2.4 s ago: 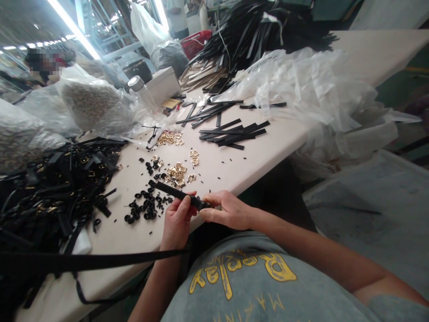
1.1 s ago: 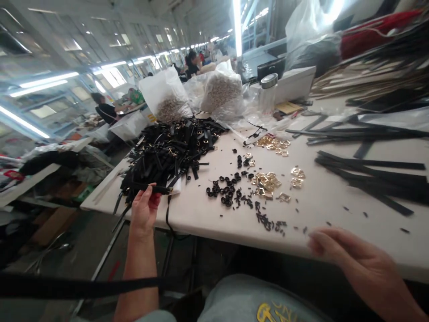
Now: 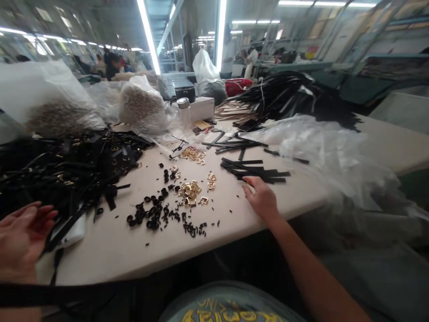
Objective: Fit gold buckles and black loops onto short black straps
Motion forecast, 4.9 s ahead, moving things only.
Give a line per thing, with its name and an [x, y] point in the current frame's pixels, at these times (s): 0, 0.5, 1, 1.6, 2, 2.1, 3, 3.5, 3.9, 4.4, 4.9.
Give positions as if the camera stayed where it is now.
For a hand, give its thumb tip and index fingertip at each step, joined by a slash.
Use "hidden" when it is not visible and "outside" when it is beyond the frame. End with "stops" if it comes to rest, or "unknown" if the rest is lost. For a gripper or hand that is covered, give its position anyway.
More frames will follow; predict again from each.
short black strap: hidden [259, 182] [205, 204] [201, 231] [204, 231] [205, 232] [208, 235] [225, 228] stops
left hand: [48, 208]/[36, 207] [139, 211]/[137, 206] [178, 207]/[175, 196] [187, 222]/[186, 208] [188, 224]/[190, 213] [190, 227]/[190, 214] [195, 229]/[195, 220] outside [186, 209]/[185, 211] [178, 189]/[178, 191] [187, 203]/[187, 200]
right hand: [244, 186]/[242, 181] [252, 183]/[250, 182] [231, 211]/[226, 201] [203, 240]/[202, 231] [203, 236]/[202, 230] [203, 237]/[203, 231] [209, 236]/[208, 240] [222, 227]/[222, 232] stops

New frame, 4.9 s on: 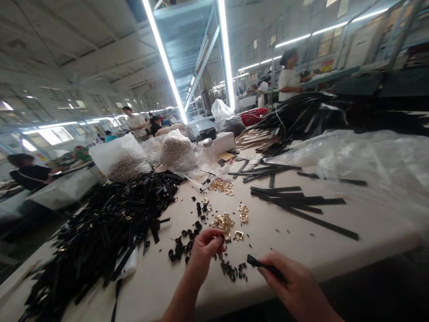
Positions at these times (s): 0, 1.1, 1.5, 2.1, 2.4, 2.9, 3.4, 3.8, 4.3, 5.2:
short black strap: [267, 267] [263, 274] [261, 277] [263, 280] [259, 286] [254, 281] [249, 285] [252, 290] [251, 289] [254, 284]
small black loop: [222, 238] [238, 259] [247, 272] [247, 277] [245, 278] hidden hidden hidden hidden hidden

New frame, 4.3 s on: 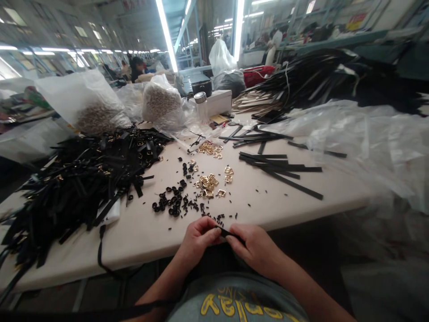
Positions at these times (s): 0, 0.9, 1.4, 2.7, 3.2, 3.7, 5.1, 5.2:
short black strap: [228, 233] [231, 230] [230, 233] [236, 224] [237, 224] [236, 225] [243, 226] [242, 225]
gold buckle: hidden hidden hidden hidden hidden [197, 179] [228, 219] [227, 219]
left hand: [222, 229]/[218, 233] [221, 224]/[217, 226] [217, 222]/[212, 223] [203, 187]/[201, 187] [199, 185]/[199, 184] [195, 182]/[196, 182] [228, 214]/[227, 213] [227, 213]/[229, 211]
right hand: [229, 237]/[234, 247] [231, 234]/[232, 236] [236, 238]/[240, 252] [235, 225]/[235, 227] [236, 226]/[236, 228] [235, 226]/[235, 228] [241, 226]/[238, 226] [240, 226]/[237, 226]

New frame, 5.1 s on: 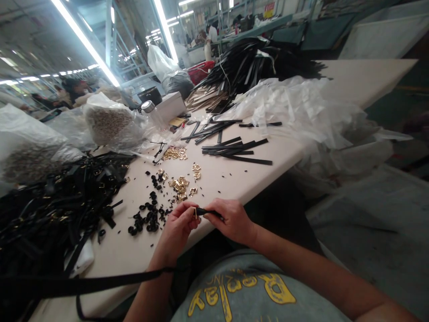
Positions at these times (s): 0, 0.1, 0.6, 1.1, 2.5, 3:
short black strap: [209, 213] [209, 213] [209, 212] [204, 210] [211, 208] [214, 201]
left hand: [193, 208]/[195, 207] [192, 207]/[196, 205] [195, 209]/[199, 203] [194, 209]/[192, 200] [188, 210]/[183, 208] [199, 207]/[194, 202]
right hand: [206, 214]/[206, 215] [205, 214]/[205, 215] [205, 213]/[204, 214] [208, 215]/[205, 218] [216, 211]/[212, 210] [204, 213]/[203, 209]

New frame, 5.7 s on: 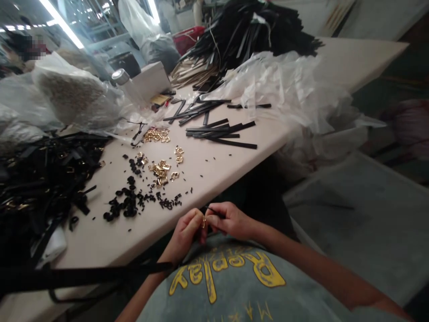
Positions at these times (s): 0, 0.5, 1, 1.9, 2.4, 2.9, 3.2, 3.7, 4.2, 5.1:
short black strap: [213, 211] [213, 212] [217, 215] [216, 215] [215, 219] [211, 211] [207, 213] [206, 215] [205, 218] [204, 218]
gold buckle: [204, 221] [204, 223] [205, 225] [203, 223] [201, 222] [200, 221] [200, 216] [198, 214] [197, 218] [200, 220]
left hand: [202, 214]/[203, 228] [204, 217]/[203, 229] [204, 219]/[202, 225] [206, 224]/[203, 218] [205, 226]/[199, 223] [202, 225]/[197, 223] [203, 222]/[198, 219] [199, 219]/[196, 214] [197, 214]/[197, 211] [203, 221]/[200, 212]
right hand: [203, 219]/[211, 225] [205, 219]/[212, 227] [206, 223]/[213, 230] [206, 221]/[213, 229] [207, 223]/[213, 229] [216, 201]/[219, 211] [210, 213]/[211, 215] [207, 217]/[207, 218] [208, 219]/[208, 221] [203, 227]/[202, 233]

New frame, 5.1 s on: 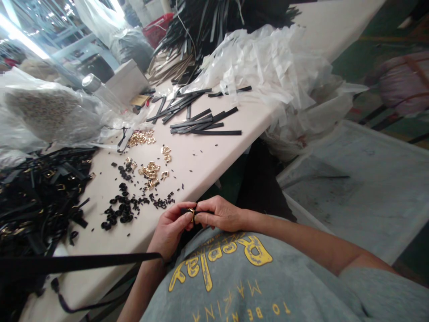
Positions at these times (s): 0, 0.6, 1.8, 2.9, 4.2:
short black strap: [195, 211] [190, 213] [184, 210] [183, 211] [188, 212]
left hand: [193, 214]/[191, 206] [194, 216]/[187, 213] [186, 212]/[184, 208] [189, 212]/[188, 210] [184, 212]/[187, 214]

